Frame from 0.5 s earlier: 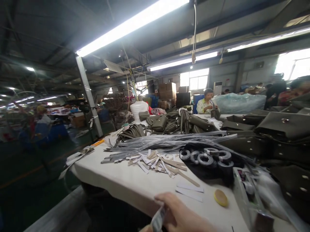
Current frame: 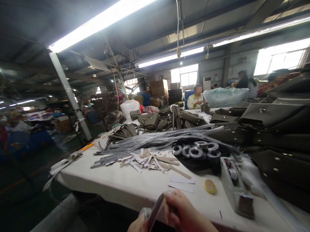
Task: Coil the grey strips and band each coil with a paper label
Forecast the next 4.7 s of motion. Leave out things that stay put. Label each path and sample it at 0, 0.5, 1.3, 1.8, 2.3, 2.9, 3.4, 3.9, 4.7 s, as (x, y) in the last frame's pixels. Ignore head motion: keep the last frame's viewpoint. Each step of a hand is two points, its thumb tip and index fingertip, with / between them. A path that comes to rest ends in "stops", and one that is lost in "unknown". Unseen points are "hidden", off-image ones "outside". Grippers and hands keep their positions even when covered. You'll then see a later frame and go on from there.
grey plastic-wrapped strip: (153, 212) (133, 205) (143, 215) (139, 218) (146, 215) (150, 213) (164, 227) (149, 185) (150, 183)
black cloth for finished coils: (199, 157) (199, 157) (199, 157) (199, 157) (199, 157) (199, 157) (199, 157) (194, 153) (205, 147)
right hand: (161, 202)/(161, 221) outside outside (156, 214)/(152, 228) (159, 212)/(164, 218) (154, 211)/(154, 219) (164, 221)/(162, 219) (206, 164)/(208, 158) (229, 122)/(226, 119)

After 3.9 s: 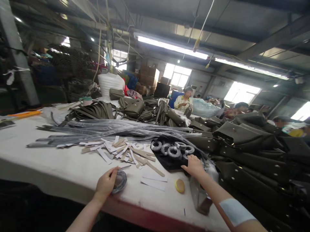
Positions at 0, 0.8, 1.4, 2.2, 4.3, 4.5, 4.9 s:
black cloth for finished coils: (174, 153) (188, 151) (178, 156) (180, 158) (179, 157) (179, 155) (175, 141)
right hand: (183, 166)/(186, 161) (217, 134)/(213, 131) (191, 140)/(186, 137) (172, 147)/(173, 144) (159, 148)/(160, 146) (161, 143)/(162, 140) (175, 122)/(177, 121)

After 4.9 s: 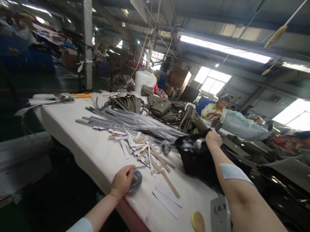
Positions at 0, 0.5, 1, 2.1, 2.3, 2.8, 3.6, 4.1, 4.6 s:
grey plastic-wrapped strip: (134, 180) (135, 180) (135, 182) outside outside outside outside outside outside
black cloth for finished coils: (201, 158) (203, 156) (195, 162) (202, 176) stops
white paper label strip: hidden hidden hidden (167, 184) (171, 180) outside outside outside outside
left hand: (133, 167)/(135, 167) (133, 168)/(135, 168) (134, 168)/(136, 168) outside outside outside outside outside outside
right hand: (206, 135)/(209, 134) (211, 132)/(214, 132) (207, 165)/(209, 167) (173, 188)/(174, 188) (178, 188)/(176, 187) outside outside outside outside

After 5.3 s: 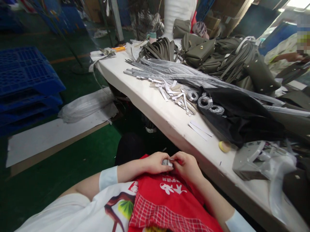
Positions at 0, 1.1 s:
grey plastic-wrapped strip: (167, 164) (216, 173)
white paper label strip: (169, 163) (215, 172)
left hand: (173, 169)/(171, 164) (225, 175)/(215, 171)
right hand: (174, 160)/(171, 162) (277, 175)/(267, 175)

